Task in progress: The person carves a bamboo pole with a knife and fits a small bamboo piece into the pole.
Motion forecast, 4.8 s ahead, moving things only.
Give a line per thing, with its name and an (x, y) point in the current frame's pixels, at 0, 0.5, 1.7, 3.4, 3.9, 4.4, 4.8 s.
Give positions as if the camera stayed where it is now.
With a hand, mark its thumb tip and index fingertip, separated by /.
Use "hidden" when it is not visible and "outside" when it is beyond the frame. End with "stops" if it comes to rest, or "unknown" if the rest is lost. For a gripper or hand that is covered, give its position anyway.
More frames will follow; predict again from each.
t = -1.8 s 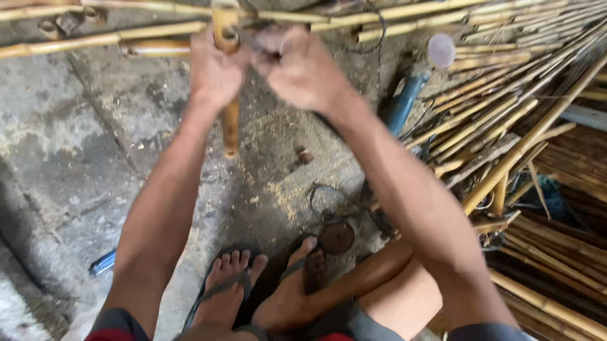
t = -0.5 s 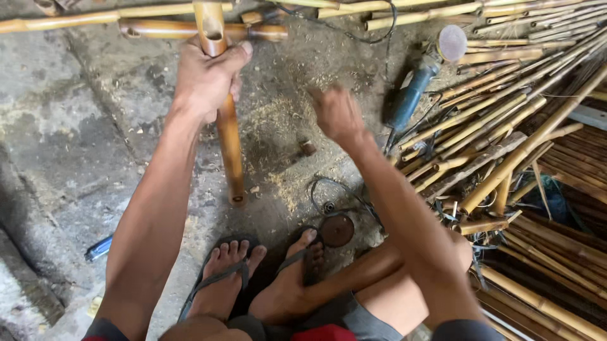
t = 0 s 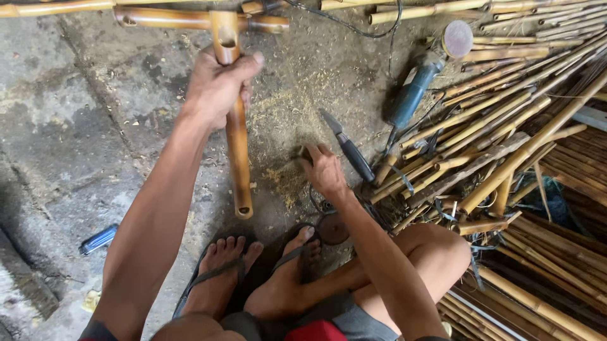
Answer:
bamboo pole with carved holes: (234, 114) (247, 134) (240, 141) (256, 135) (258, 94) (253, 115) (246, 130)
knife with dark handle: (349, 148) hidden hidden (306, 84) (305, 70) (303, 54) (295, 83)
small bamboo piece: (304, 153) (283, 74) (276, 69) hidden (335, 139) (335, 139) hidden
left hand: (261, 60)/(248, 69) (270, 95)/(261, 72) (256, 83)/(261, 77) (222, 126)/(269, 71) (266, 49)/(264, 69) (259, 39)/(273, 75) (270, 96)/(268, 72)
right hand: (300, 155)/(303, 140) (278, 84)/(281, 69) (269, 75)/(278, 71) (280, 78)/(301, 96) unknown

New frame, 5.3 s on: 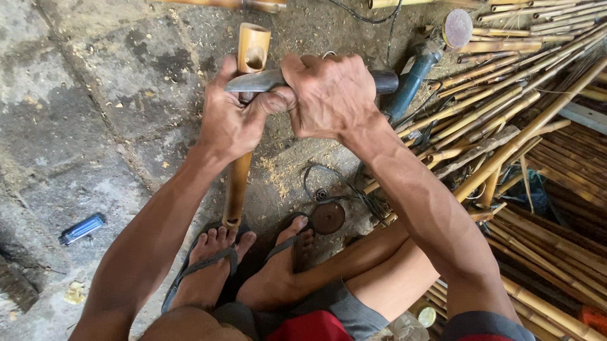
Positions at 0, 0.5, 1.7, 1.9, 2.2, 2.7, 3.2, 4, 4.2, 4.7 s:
bamboo pole with carved holes: (243, 128) (249, 138) (247, 138) (247, 139) (240, 143) (229, 106) (241, 99) (247, 97) (251, 98) (252, 104)
knife with dark handle: (311, 81) (311, 93) (299, 101) (297, 104) (298, 106) (313, 113) (342, 91) (366, 85) (344, 102) (356, 97)
left hand: (277, 96)/(284, 79) (277, 100)/(274, 81) (272, 120)/(277, 108) (273, 118)/(276, 110) (270, 123)/(269, 105) (263, 74)/(239, 49) (270, 78)/(261, 71) (261, 74)/(263, 73) (255, 81)/(260, 81) (260, 90)/(264, 80)
right hand: (293, 92)/(304, 82) (281, 90)/(303, 97) (269, 107)/(291, 110) (271, 108)/(291, 112) (272, 111)/(289, 113) (293, 112)/(277, 114) (306, 75)/(302, 96) (262, 75)/(303, 78) (270, 81)/(298, 107) (268, 89)/(302, 103)

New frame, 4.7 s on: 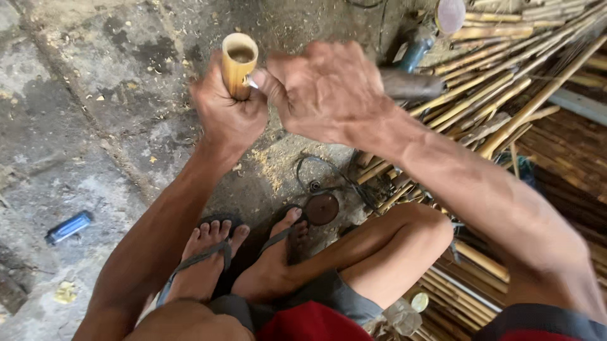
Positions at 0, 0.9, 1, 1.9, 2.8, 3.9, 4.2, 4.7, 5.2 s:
bamboo pole with carved holes: (239, 92) (245, 96) (247, 98) (240, 93) (226, 80) (231, 85) (230, 84) (228, 75) (228, 104)
knife with dark handle: (346, 83) (372, 75) (370, 83) (312, 137) (325, 108) (323, 138) (322, 134) (320, 136) (325, 132)
left hand: (246, 77)/(250, 66) (271, 80)/(256, 70) (272, 77)/(260, 74) (258, 73)/(251, 63) (252, 61)/(245, 55) (269, 95)/(253, 73) (268, 87)/(249, 79) (273, 76)/(250, 68) (255, 72)/(241, 64)
right hand: (254, 75)/(291, 90) (262, 81)/(303, 92) (283, 80)/(308, 90) (255, 83)/(270, 119) (264, 77)/(262, 97) (267, 85)/(259, 105) (270, 78)/(256, 98) (261, 69)/(259, 101) (283, 60)/(284, 94)

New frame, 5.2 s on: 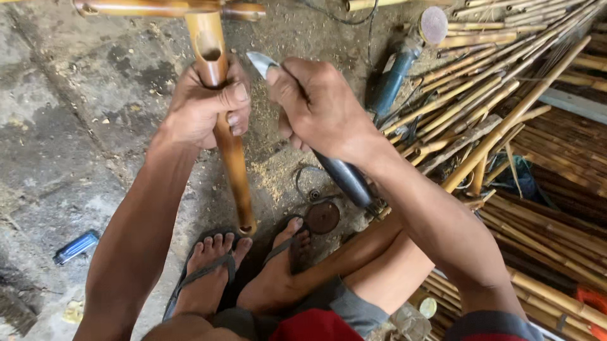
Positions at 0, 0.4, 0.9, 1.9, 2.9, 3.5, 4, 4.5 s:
bamboo pole with carved holes: (225, 121) (235, 121) (223, 113) (227, 137) (210, 138) (215, 138) (222, 146) (230, 156)
knife with dark handle: (315, 142) (307, 149) (308, 155) (306, 145) (300, 117) (302, 127) (305, 120) (329, 90)
left hand: (248, 91)/(235, 84) (255, 108)/(260, 99) (263, 108)/(253, 97) (249, 104)/(251, 104) (253, 85)/(234, 112) (256, 91)/(235, 116) (254, 96)/(259, 101) (266, 120)/(249, 128)
right hand: (272, 79)/(275, 110) (257, 88)/(242, 107) (261, 99)/(263, 124) (256, 95)/(258, 117) (260, 104)/(272, 123) (266, 108)/(274, 128) (264, 104)/(261, 92) (290, 76)/(283, 91)

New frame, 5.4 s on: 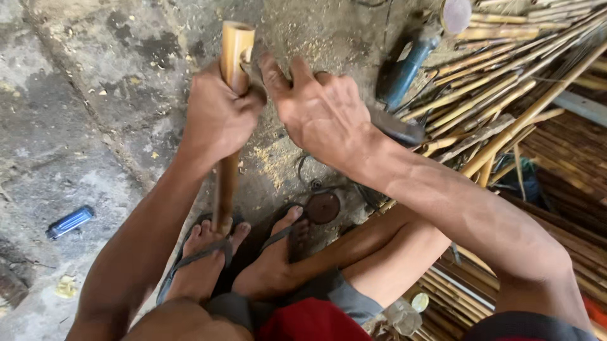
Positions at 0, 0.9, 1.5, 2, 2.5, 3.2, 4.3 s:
bamboo pole with carved holes: (230, 128) (223, 136) (230, 129) (229, 138) (244, 153) (227, 147) (229, 133)
knife with dark handle: (337, 104) (324, 117) (364, 83) (352, 105) (325, 113) (355, 71) (327, 106)
left hand: (254, 94)/(254, 89) (256, 104)/(250, 93) (255, 82)/(254, 86) (266, 88)/(258, 99) (267, 102)/(267, 117) (254, 103)/(255, 111) (250, 81)/(251, 98)
right hand: (276, 86)/(267, 53) (272, 92)/(262, 89) (308, 62)/(299, 77) (254, 68)/(276, 73) (274, 68)/(274, 90) (244, 70)/(268, 57) (260, 87)/(260, 72)

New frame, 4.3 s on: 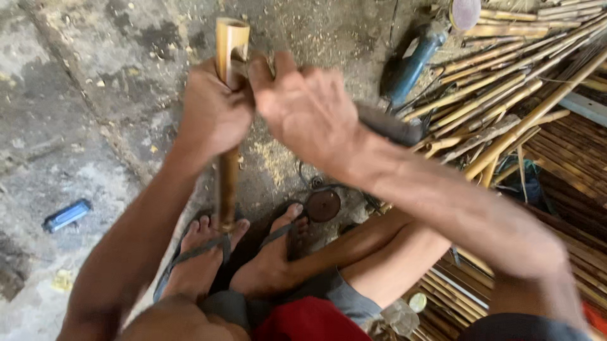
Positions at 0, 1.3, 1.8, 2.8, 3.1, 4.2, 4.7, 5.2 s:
bamboo pole with carved holes: (230, 128) (229, 141) (233, 139) (217, 138) (217, 134) (203, 125) (207, 128) (210, 129)
knife with dark handle: (332, 102) (342, 93) (333, 93) (292, 104) (296, 125) (307, 117) (313, 129) (295, 122)
left hand: (252, 74)/(253, 91) (251, 99)/(254, 113) (265, 102)/(262, 108) (250, 98)/(246, 101) (247, 79)/(242, 98) (257, 65)/(246, 87) (257, 77)/(244, 83) (234, 70)/(224, 61)
right hand: (263, 80)/(263, 64) (250, 72)/(267, 64) (262, 52)/(271, 77) (270, 84)/(243, 50) (271, 110)/(244, 62) (269, 78)/(264, 87) (262, 76)/(256, 83) (277, 113)/(280, 94)

